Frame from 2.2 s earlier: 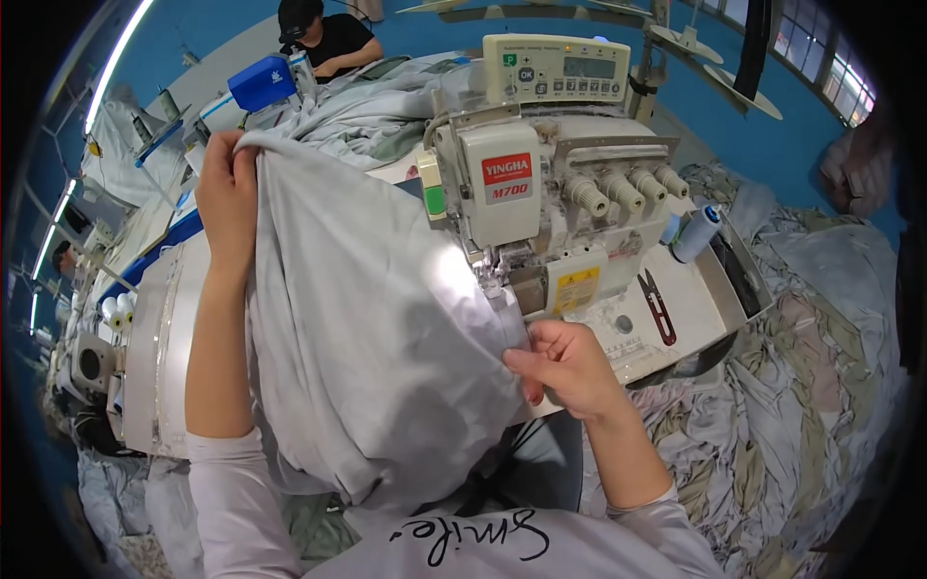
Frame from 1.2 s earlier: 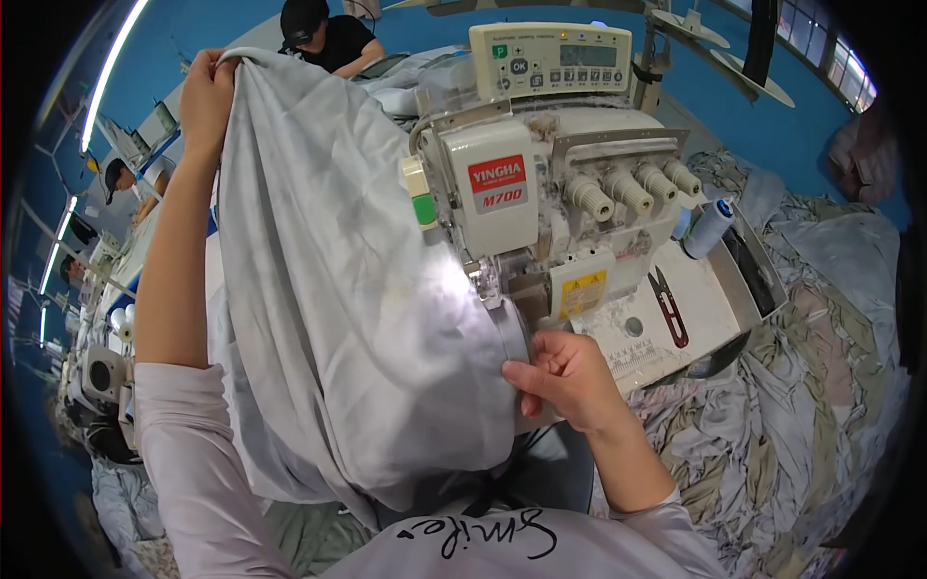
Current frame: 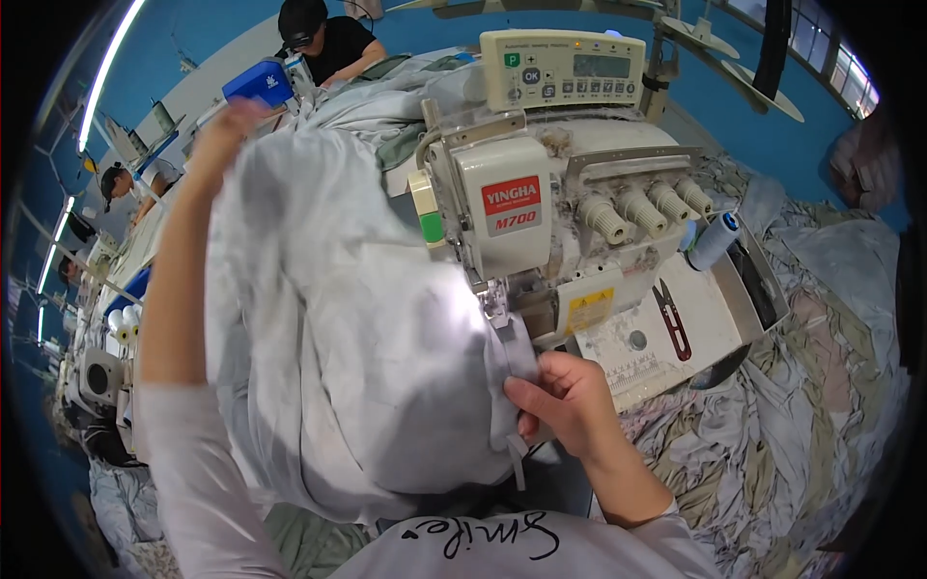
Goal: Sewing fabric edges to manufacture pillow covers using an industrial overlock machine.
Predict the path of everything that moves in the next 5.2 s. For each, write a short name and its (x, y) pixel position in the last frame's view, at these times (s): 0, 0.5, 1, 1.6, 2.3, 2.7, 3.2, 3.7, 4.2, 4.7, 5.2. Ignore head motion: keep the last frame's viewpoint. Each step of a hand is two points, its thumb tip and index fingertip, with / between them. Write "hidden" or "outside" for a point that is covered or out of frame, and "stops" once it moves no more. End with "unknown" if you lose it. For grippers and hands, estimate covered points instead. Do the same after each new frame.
light gray and green fabric cover: (355, 333) (341, 352) (318, 332) (321, 317) (305, 344) (346, 416) (301, 385) (303, 379) (313, 363) (319, 364) (339, 369)
left hand: (249, 129)/(238, 124) (294, 267)/(289, 261) (477, 425)/(520, 371) (472, 399)/(493, 384) (412, 261)/(416, 258) (375, 303)/(402, 282) (404, 362)/(431, 332) (435, 402)/(480, 371) (431, 382)/(483, 345) (424, 357)/(472, 325) (394, 470)/(383, 462)
right hand: (509, 388)/(519, 396) (519, 377)/(518, 383) (535, 367)/(534, 378) (524, 385)/(528, 355) (422, 495)/(422, 484) (717, 442)/(697, 432) (485, 464)/(509, 412) (520, 417)/(520, 379) (533, 386)/(542, 365) (518, 383)/(521, 393) (513, 382)/(515, 385)

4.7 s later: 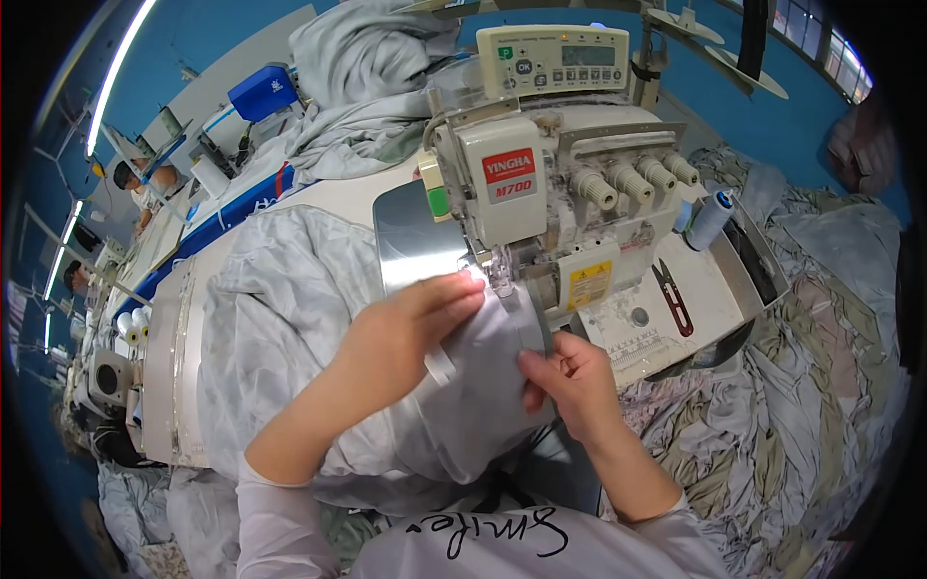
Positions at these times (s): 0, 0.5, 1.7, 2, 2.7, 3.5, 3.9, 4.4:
light gray and green fabric cover: (330, 340) (350, 349) (375, 329) (382, 306) (363, 366) (356, 380) (359, 424) (205, 392)
left hand: (432, 331)/(477, 298) (404, 452)/(393, 444) (270, 173)/(245, 190) (256, 35)/(229, 49) (326, 194)/(307, 180) (392, 479)/(386, 460) (352, 501)/(352, 497) outside/(811, 499)
right hand: (524, 356)/(527, 368) (519, 355)/(521, 359) (522, 355)/(542, 365) (519, 351)/(545, 363) (487, 428)/(489, 429) (392, 516)/(391, 510) (595, 402)/(581, 354) (522, 499)/(520, 481)

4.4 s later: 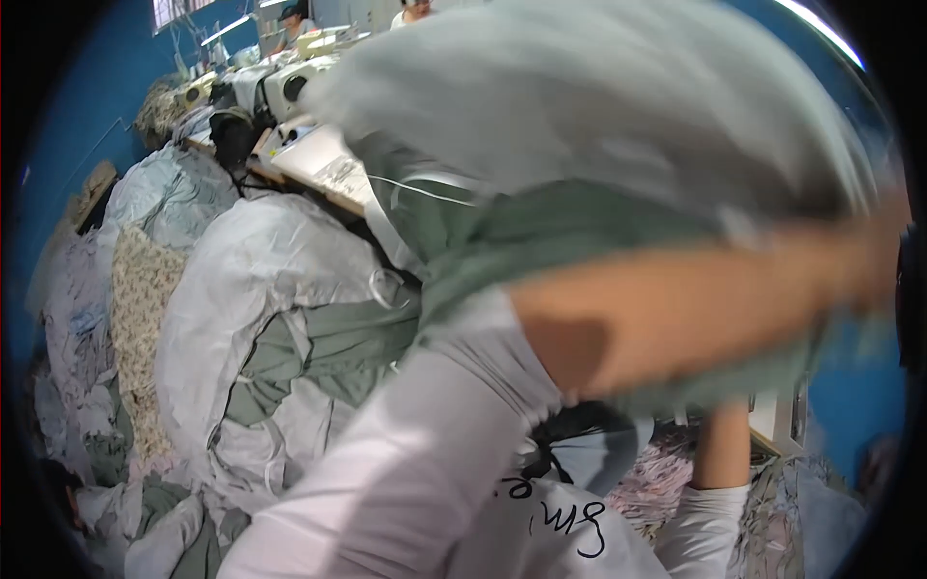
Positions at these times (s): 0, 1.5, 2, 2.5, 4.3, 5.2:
light gray and green fabric cover: (594, 159) (595, 281) (649, 275) (660, 249) (658, 242) (683, 253)
left hand: (849, 265)/(853, 265) (482, 126)/(484, 104) (533, 171)/(527, 164) (542, 114)/(540, 110) (574, 282)/(583, 263) (656, 188)/(646, 159)
right hand: (652, 412)/(667, 393) (572, 445)/(575, 436) (708, 326)/(701, 335) (713, 323)/(707, 338) (710, 324)/(704, 339) (711, 326)/(711, 342)

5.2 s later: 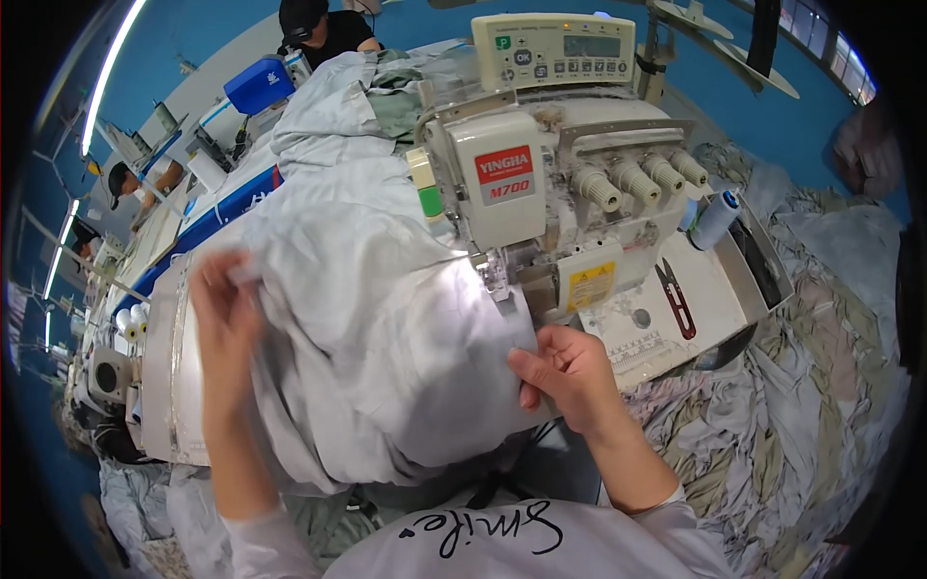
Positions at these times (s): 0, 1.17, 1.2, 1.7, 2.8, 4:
light gray and green fabric cover: (377, 340) (326, 306) (325, 308) (357, 335) (367, 337) (352, 323)
left hand: (269, 313)/(246, 266) (137, 118)/(132, 119) (140, 109)/(135, 111) (357, 436)/(351, 417) (335, 402)/(332, 375) (200, 140)/(191, 145)

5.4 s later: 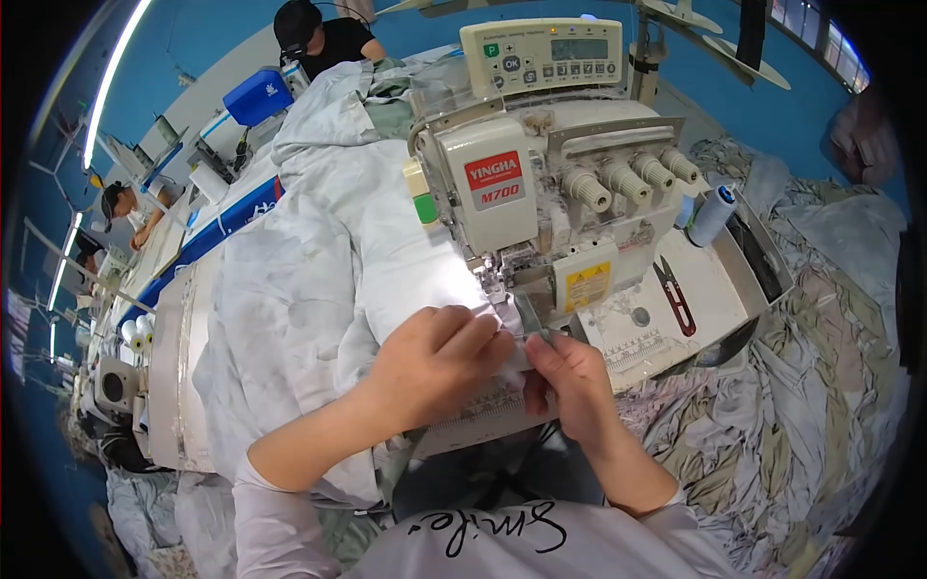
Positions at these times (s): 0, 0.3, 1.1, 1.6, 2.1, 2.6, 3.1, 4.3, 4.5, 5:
light gray and green fabric cover: (326, 304) (326, 301) (311, 285) (264, 324) (296, 359) (255, 551) outside hidden hidden hidden
left hand: (477, 363)/(505, 338) (456, 373)/(459, 366) (445, 333)/(469, 313) (410, 254)/(432, 237) (213, 394)/(213, 390) (427, 484)/(378, 447) (363, 493)/(341, 468) unknown
right hand: (535, 339)/(518, 365) (537, 345)/(529, 375) (513, 358)/(507, 331) (457, 296)/(448, 229) (404, 468)/(382, 436) (328, 461)/(313, 413) outside (296, 537)/(296, 528) (332, 475)/(328, 465) (357, 426)/(353, 416)

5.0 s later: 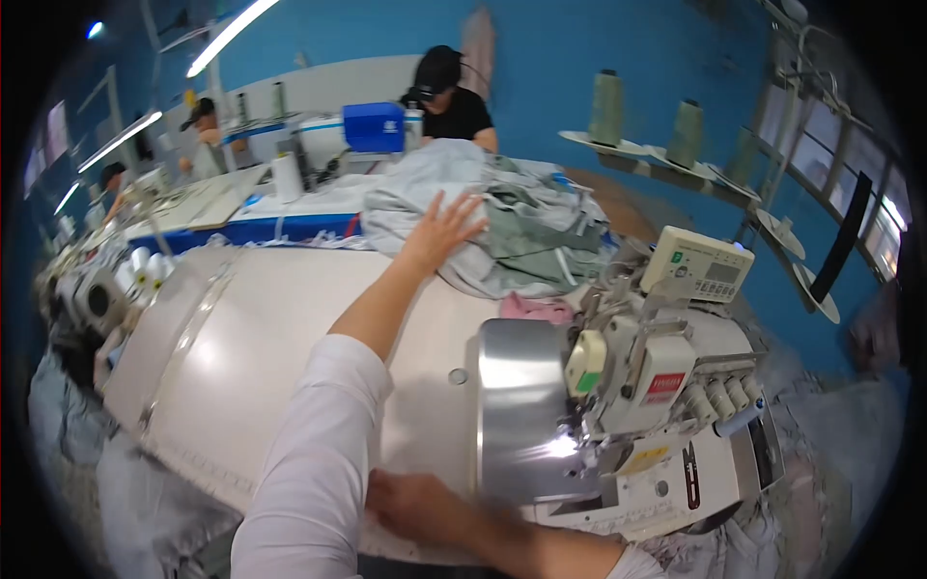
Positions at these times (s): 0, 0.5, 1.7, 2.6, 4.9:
light gray and green fabric cover: (485, 217) (493, 217) hidden outside outside
left hand: (449, 248)/(485, 217) (422, 208)/(431, 201) unknown

